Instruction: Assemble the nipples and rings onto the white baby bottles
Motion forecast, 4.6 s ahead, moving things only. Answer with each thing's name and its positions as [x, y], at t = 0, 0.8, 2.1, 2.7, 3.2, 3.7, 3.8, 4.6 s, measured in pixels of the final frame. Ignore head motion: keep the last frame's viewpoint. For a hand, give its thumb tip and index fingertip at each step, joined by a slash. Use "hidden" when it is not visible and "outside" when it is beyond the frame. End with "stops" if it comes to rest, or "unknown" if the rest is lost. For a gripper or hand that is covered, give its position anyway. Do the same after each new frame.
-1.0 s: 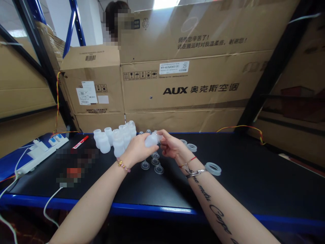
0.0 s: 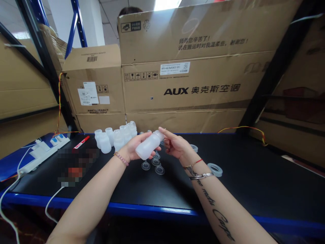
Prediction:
white baby bottle: [148, 146] [152, 141] [158, 143] [155, 144] stops
screw ring with fitted nipple: [159, 135] [160, 136] [148, 130] [145, 132] stops
left hand: [150, 133]/[161, 141] [160, 142]/[158, 132] [147, 125]/[150, 127] [147, 124]/[148, 130] [149, 127]/[147, 130] [150, 127]/[148, 130] [150, 127]/[148, 131] [147, 126]/[150, 127]
right hand: [158, 126]/[167, 138] [158, 130]/[169, 138] [151, 141]/[152, 141] [148, 145]/[151, 144] unknown

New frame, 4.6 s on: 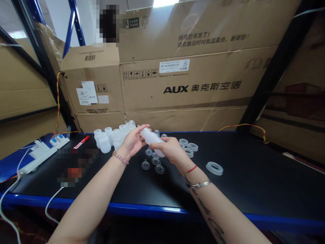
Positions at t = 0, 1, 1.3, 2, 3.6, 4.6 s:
white baby bottle: [155, 143] [156, 146] [157, 147] [158, 145] [160, 148] hidden
left hand: [146, 126]/[149, 126] [142, 121]/[147, 124] [145, 128]/[140, 121] [142, 124]/[142, 121] [153, 128]/[147, 119] [148, 130]/[150, 123]

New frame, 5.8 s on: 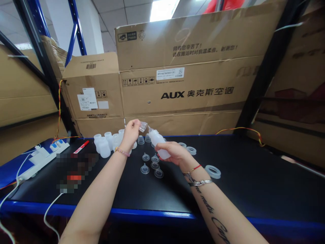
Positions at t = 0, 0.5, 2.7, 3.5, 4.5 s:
white baby bottle: [160, 146] [159, 146] [142, 136] [137, 149] [134, 148]
screw ring with fitted nipple: [153, 134] [151, 135] [137, 125] hidden hidden
clear bottle cap: [143, 127] [148, 132] [136, 122] hidden hidden
left hand: [141, 122]/[142, 122] [151, 126]/[151, 128] [142, 122]/[137, 114] [140, 136]/[137, 129] [134, 135]/[133, 131]
right hand: [154, 149]/[156, 146] [154, 150]/[155, 148] [161, 132]/[163, 135] [165, 138]/[167, 139] [166, 139]/[168, 140]

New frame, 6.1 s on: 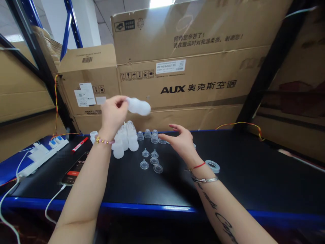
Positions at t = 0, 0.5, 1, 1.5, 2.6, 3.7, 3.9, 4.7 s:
open white baby bottle: [139, 106] [133, 147] [131, 151] hidden [128, 144] stops
clear silicone nipple: [144, 164] [144, 164] [144, 164] [144, 164] [145, 165] [156, 140] [157, 139] [158, 136]
translucent screw ring: hidden hidden [181, 151] [181, 151] [158, 148] [156, 141] [157, 140] [159, 136]
left hand: [125, 102]/[127, 99] [128, 134]/[131, 136] [131, 130]/[133, 129] [150, 146]/[150, 143] [144, 168]/[146, 168] [161, 138]/[156, 137] [162, 138]/[158, 138] [160, 131]/[158, 134]
right hand: [161, 134]/[170, 126] [165, 135]/[165, 136] [181, 140]/[185, 137] unknown

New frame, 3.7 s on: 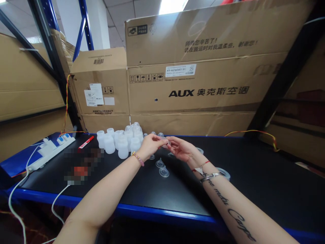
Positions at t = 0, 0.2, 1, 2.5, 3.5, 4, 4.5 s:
left hand: [169, 141]/[163, 140] [170, 141]/[165, 141] [168, 134]/[166, 137] [159, 134]/[161, 135] [162, 139]/[165, 139] stops
right hand: [165, 138]/[167, 136] [165, 137]/[165, 136] [169, 133]/[169, 134] [161, 137]/[162, 142] [162, 141]/[166, 146] [161, 145]/[164, 147] [164, 142]/[162, 146]

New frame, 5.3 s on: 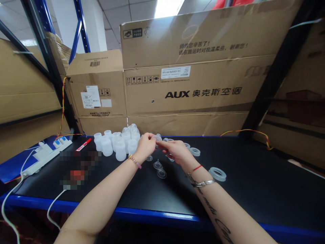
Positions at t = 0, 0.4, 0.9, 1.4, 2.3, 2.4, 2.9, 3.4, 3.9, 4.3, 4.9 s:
left hand: [156, 138]/[156, 137] [160, 140]/[162, 139] [157, 137]/[158, 139] [158, 138]/[161, 141] [161, 140]/[162, 143] [161, 140]/[164, 144] [158, 141]/[163, 143] [158, 141]/[162, 142] [157, 143]/[160, 138] [158, 142]/[161, 140] [158, 140]/[161, 141]
right hand: [156, 142]/[159, 147] [160, 143]/[161, 145] [158, 139]/[159, 143] [157, 141]/[159, 142] [160, 141]/[160, 142] [160, 141]/[160, 142] [160, 142]/[161, 144] [162, 143]/[160, 149] [158, 142]/[159, 142] [162, 143]/[160, 146] [162, 142]/[160, 145]

